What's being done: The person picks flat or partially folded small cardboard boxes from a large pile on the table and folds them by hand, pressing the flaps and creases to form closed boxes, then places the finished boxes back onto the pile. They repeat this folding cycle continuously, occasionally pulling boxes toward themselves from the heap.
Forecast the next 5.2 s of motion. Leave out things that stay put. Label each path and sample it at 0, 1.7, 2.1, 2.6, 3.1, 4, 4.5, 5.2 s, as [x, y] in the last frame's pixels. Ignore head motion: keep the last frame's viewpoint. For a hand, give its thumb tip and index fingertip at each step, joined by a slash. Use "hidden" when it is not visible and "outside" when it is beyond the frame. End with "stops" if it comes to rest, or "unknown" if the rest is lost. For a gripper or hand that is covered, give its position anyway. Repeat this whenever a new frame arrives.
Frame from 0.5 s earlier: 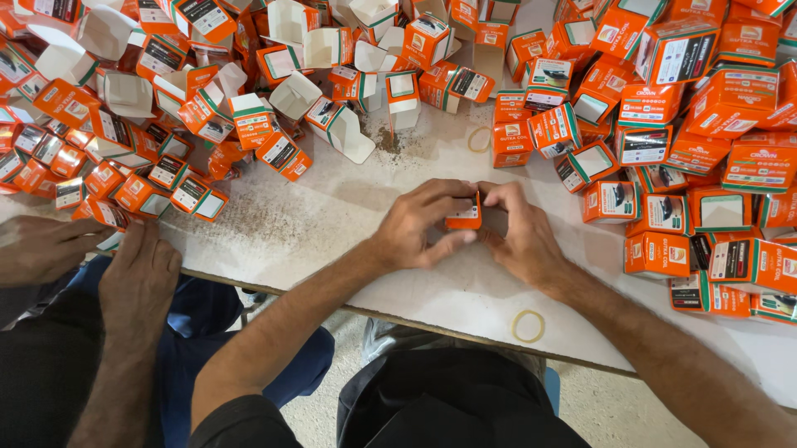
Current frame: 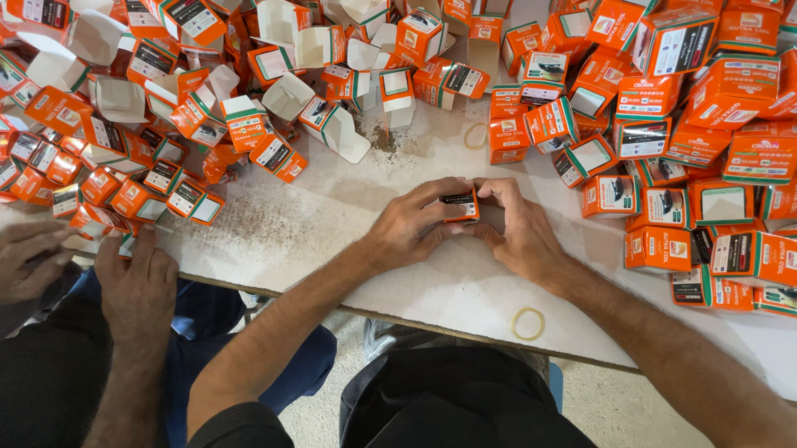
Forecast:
orange and green plastic packet: hidden hidden hidden [471, 207] [475, 199] [451, 178] [461, 188] hidden
left hand: [461, 232]/[465, 211] outside outside [461, 218]/[468, 203] [468, 204]/[467, 186] [459, 189]/[453, 179] [461, 186]/[461, 179] [464, 215]/[464, 200]
right hand: [465, 227]/[485, 194] [468, 223]/[477, 169] [469, 221]/[476, 169] [472, 222]/[469, 183] [460, 224]/[469, 177] [463, 234]/[471, 175] [469, 220]/[473, 188] [470, 220]/[489, 189]

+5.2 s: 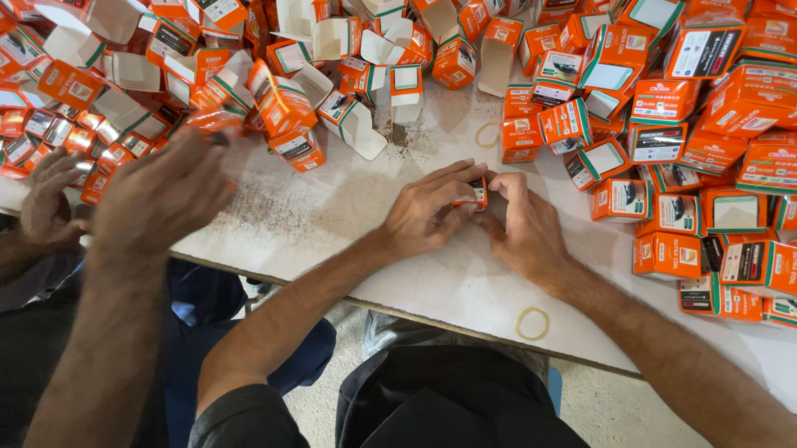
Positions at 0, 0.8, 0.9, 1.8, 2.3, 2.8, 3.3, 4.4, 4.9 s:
small orange carton: [471, 194] [472, 195] [472, 196] [595, 83] hidden hidden hidden hidden hidden
small orange carton: [350, 122] [350, 122] [350, 122] [344, 118] [482, 172] [478, 185] [479, 181] [481, 193] [481, 173]
orange and green plastic packet: hidden hidden hidden hidden hidden hidden hidden [467, 190] [482, 177]
left hand: [473, 211]/[473, 195] [468, 207]/[473, 195] [469, 213]/[476, 199] [367, 157]/[380, 132] [482, 209]/[471, 183] [262, 16]/[257, 1] unknown
right hand: [478, 216]/[499, 186] [479, 220]/[496, 189] [479, 220]/[496, 187] [554, 151]/[585, 120] [470, 232]/[488, 167] [478, 212]/[492, 163] [480, 208]/[498, 163] [476, 215]/[487, 168] [478, 208]/[487, 160]

